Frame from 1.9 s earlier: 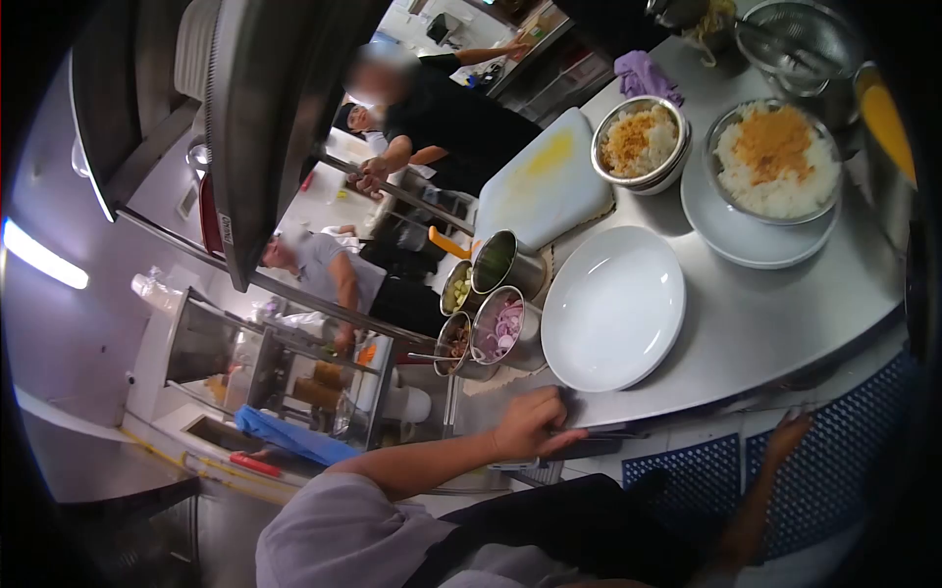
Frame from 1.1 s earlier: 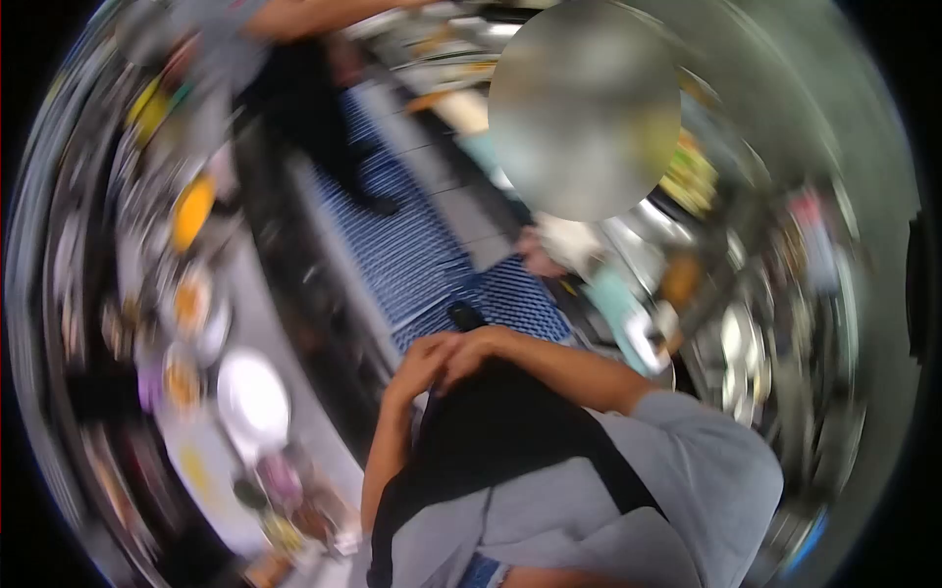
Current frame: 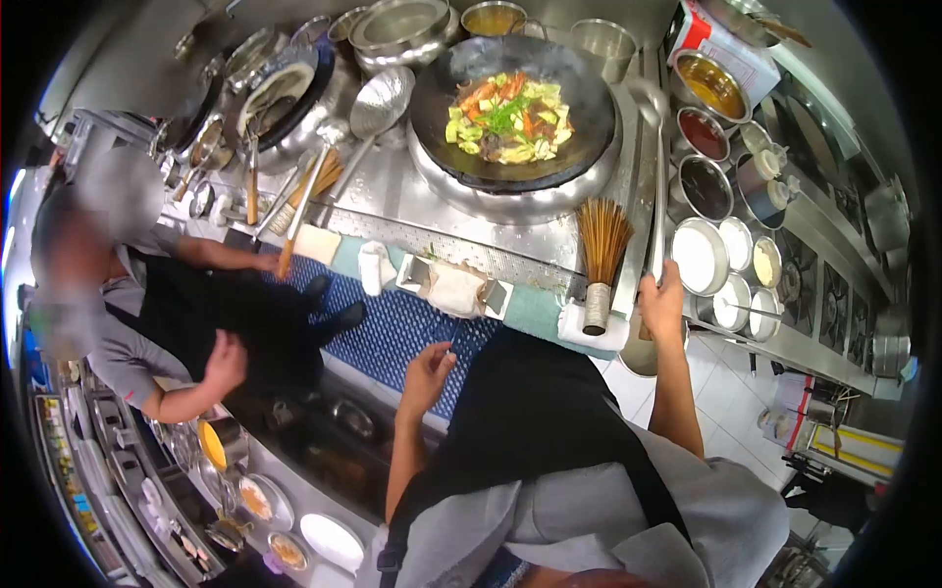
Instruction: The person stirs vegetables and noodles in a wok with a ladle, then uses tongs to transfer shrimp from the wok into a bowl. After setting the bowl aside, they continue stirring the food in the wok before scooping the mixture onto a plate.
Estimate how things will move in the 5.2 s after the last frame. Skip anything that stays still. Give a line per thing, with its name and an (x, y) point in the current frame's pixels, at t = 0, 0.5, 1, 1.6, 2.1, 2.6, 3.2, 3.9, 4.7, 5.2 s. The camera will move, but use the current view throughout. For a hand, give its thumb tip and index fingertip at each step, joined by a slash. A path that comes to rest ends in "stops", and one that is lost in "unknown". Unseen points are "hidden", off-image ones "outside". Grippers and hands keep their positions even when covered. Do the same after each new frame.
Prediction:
large black wok with stir-fry: (511, 115) (511, 115) (511, 115) (511, 115) (511, 115) (511, 115) (511, 115) (514, 110) (473, 154) (468, 148)
long steel ladle: (658, 184) (546, 143) (525, 137) (525, 162) (540, 149) (514, 147) (531, 139) (498, 161) (495, 182) (502, 188)
left hand: (453, 358)/(449, 348) (465, 324)/(463, 312) (445, 312)/(448, 299) (434, 312)/(437, 299) (439, 315)/(442, 303) (445, 317)/(449, 305) (448, 306)/(451, 295) (493, 183)/(488, 187) (449, 260)/(448, 259) (440, 263)/(438, 262)
right hand: (647, 272)/(653, 258) (576, 218)/(579, 186) (548, 209)/(555, 180) (553, 229)/(558, 203) (564, 227)/(569, 197) (541, 219)/(550, 194) (547, 220)/(557, 193) (538, 229)/(540, 199) (564, 300)/(573, 256) (560, 308)/(567, 258)

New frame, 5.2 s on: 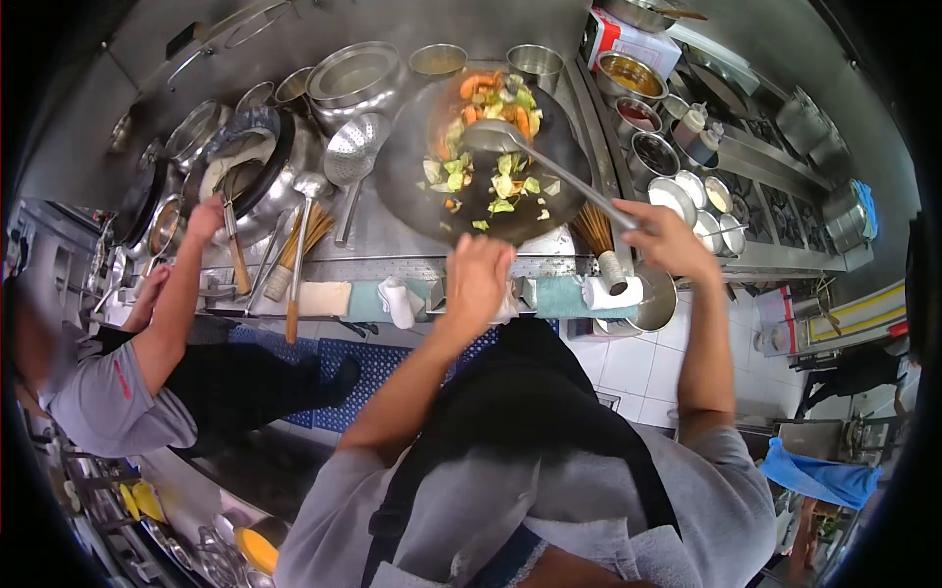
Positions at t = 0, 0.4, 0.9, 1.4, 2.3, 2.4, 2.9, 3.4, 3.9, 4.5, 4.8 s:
large black wok with stir-fry: (483, 159) (482, 154) (489, 128) (499, 127) (495, 138) (502, 157) (499, 155) (493, 131) (492, 128) (506, 143) (502, 156)
long steel ladle: (552, 168) (545, 158) (529, 158) (543, 140) (609, 156) (601, 147) (570, 145) (532, 161) (551, 148) (547, 161) (548, 150)
left hand: (510, 245)/(506, 247) (507, 239)/(503, 240) (507, 188)/(503, 191) (509, 189)/(505, 191) (529, 215)/(525, 215) (536, 239)/(532, 239) (527, 242)/(526, 242) (510, 190)/(506, 191) (510, 190)/(507, 192) (538, 200)/(526, 204) (543, 254)/(532, 262)
right hand: (626, 241)/(614, 206) (607, 232)/(600, 200) (578, 204)/(571, 181) (584, 190)/(576, 169) (684, 201)/(665, 173) (677, 200)/(660, 172) (632, 217)/(622, 187) (582, 213)/(578, 185) (598, 193)/(587, 167) (610, 201)/(592, 174) (606, 205)/(594, 175)

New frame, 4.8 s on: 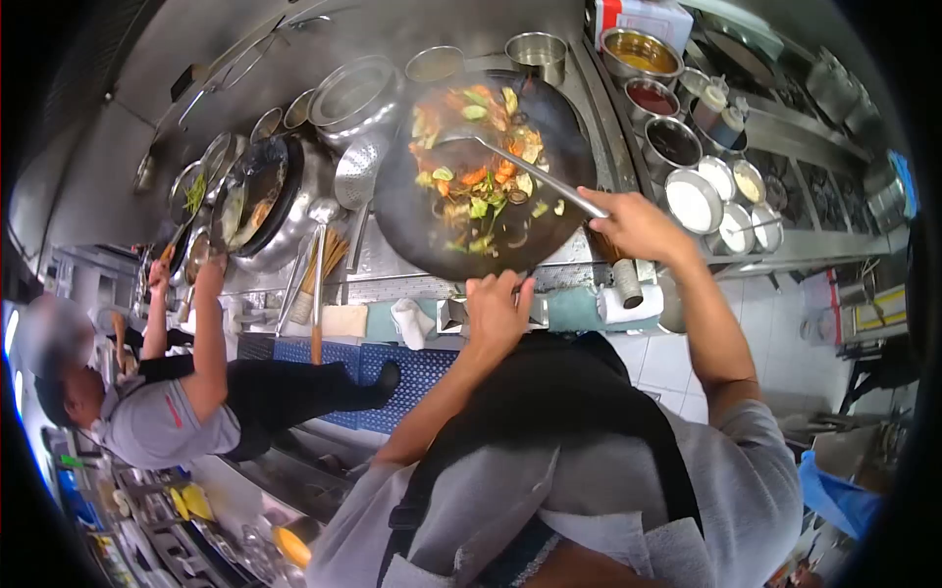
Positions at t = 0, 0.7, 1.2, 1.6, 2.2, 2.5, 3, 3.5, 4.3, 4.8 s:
large black wok with stir-fry: (483, 176) (477, 155) (480, 154) (477, 146) (477, 138) (477, 138) (479, 139) (480, 148) (475, 186) (479, 171)
long steel ladle: (527, 168) (585, 189) (576, 184) (549, 167) (538, 123) (492, 166) (510, 178) (521, 187) (547, 163) (581, 181)
left hand: (530, 283)/(519, 292) (516, 231)/(505, 237) (511, 223)/(501, 230) (506, 223)/(496, 228) (536, 270)/(533, 253) (496, 326)/(493, 314) (498, 208)/(492, 207) (517, 211)/(509, 219) (526, 272)/(518, 274) (521, 256)/(514, 259)
right hand: (599, 223)/(584, 188) (694, 242)/(669, 212) (665, 221)/(639, 190) (596, 262)/(597, 223) (563, 171)/(561, 153) (555, 206)/(542, 177) (580, 215)/(565, 186) (600, 216)/(579, 187) (637, 218)/(618, 186) (665, 221)/(640, 186)

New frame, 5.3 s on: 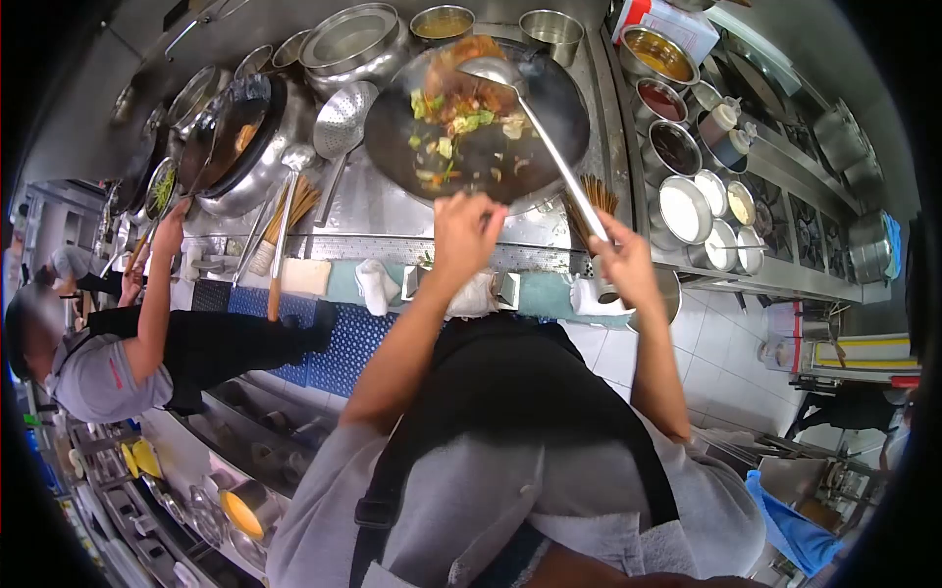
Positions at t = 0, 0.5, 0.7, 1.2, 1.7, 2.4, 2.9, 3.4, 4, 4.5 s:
large black wok with stir-fry: (477, 125) (484, 112) (482, 139) (478, 143) (475, 135) (475, 107) (476, 110) (479, 114) (473, 156) (477, 139)
long steel ladle: (549, 147) (534, 180) (542, 140) (541, 143) (542, 131) (510, 138) (528, 139) (522, 149) (552, 157) (595, 172)
left hand: (503, 215)/(496, 217) (500, 178)/(487, 182) (515, 241)/(501, 245) (513, 252)/(503, 252) (507, 236)/(497, 237) (501, 183)/(491, 181) (500, 180)/(490, 181) (507, 207)/(500, 206) (516, 259)/(507, 254) (510, 241)/(502, 241)
right hand: (588, 240)/(591, 213) (594, 245)/(589, 209) (596, 206)/(593, 169) (610, 222)/(601, 180) (607, 221)/(600, 182) (577, 200)/(565, 164) (583, 195)/(573, 162) (586, 213)/(573, 176) (638, 240)/(621, 198) (682, 242)/(661, 199)

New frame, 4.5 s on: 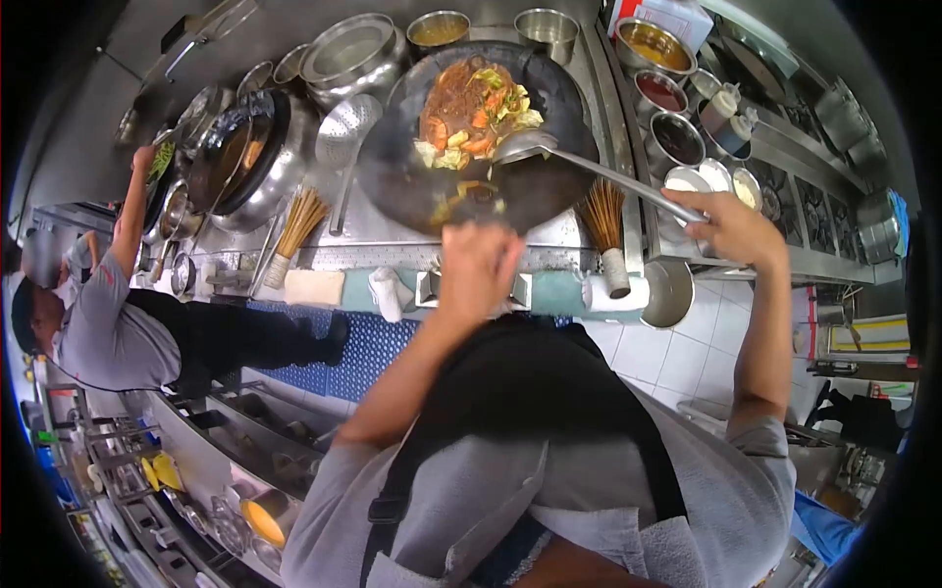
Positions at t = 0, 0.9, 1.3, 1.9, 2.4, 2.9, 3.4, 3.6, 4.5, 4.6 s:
large black wok with stir-fry: (478, 144) (479, 112) (479, 114) (468, 121) (461, 159) (475, 162) (488, 159) (482, 123) (490, 143) (486, 121)
long steel ladle: (596, 169) (546, 125) (525, 106) (516, 164) (517, 165) (540, 134) (582, 145) (586, 135) (618, 125) (611, 125)
left hand: (517, 242)/(509, 243) (500, 185)/(496, 177) (505, 284)/(507, 275) (483, 189)/(482, 186) (518, 260)/(502, 262) (507, 269)/(500, 272) (513, 267)/(505, 270) (512, 194)/(502, 196) (524, 209)/(513, 209) (521, 189)/(512, 189)
right hand: (686, 234)/(663, 191) (567, 198)/(573, 166) (542, 160)/(540, 131) (627, 258)/(607, 217) (631, 235)/(605, 192) (602, 243)/(602, 201) (589, 260)/(597, 236) (588, 247)/(592, 221) (607, 232)/(607, 209) (601, 228)/(601, 206)

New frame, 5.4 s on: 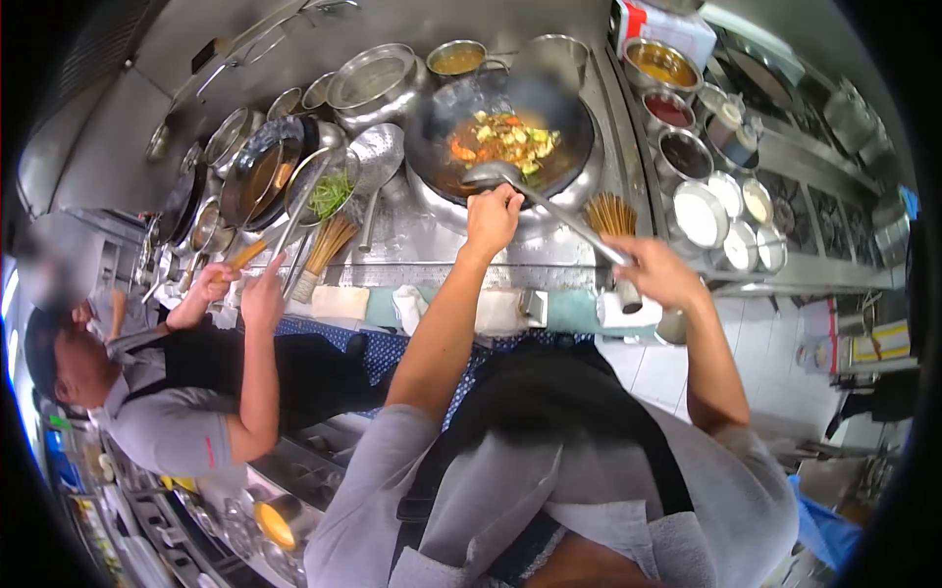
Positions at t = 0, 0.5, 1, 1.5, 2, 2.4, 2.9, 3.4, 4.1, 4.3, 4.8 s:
long steel ladle: (549, 207) (560, 199) (578, 146) (635, 158) (646, 210) (635, 213) (623, 224) hidden hidden hidden hidden
left hand: (520, 200)/(513, 201) (529, 205)/(522, 205) (526, 209)/(520, 211) (525, 207)/(521, 212) (528, 229)/(521, 233) (518, 205)/(512, 206) (482, 350)/(481, 345) (440, 447)/(438, 444) (485, 509)/(480, 507) (470, 537)/(465, 535) (470, 573)/(465, 571)
right hand: (616, 271)/(604, 236) (651, 251)/(629, 221) (610, 253)/(607, 243) (643, 251)/(645, 245) (646, 275)/(660, 265) (640, 273)/(646, 258) (534, 360)/(541, 346) (464, 337)/(471, 355) (475, 364)/(483, 372) (474, 428)/(479, 421) outside

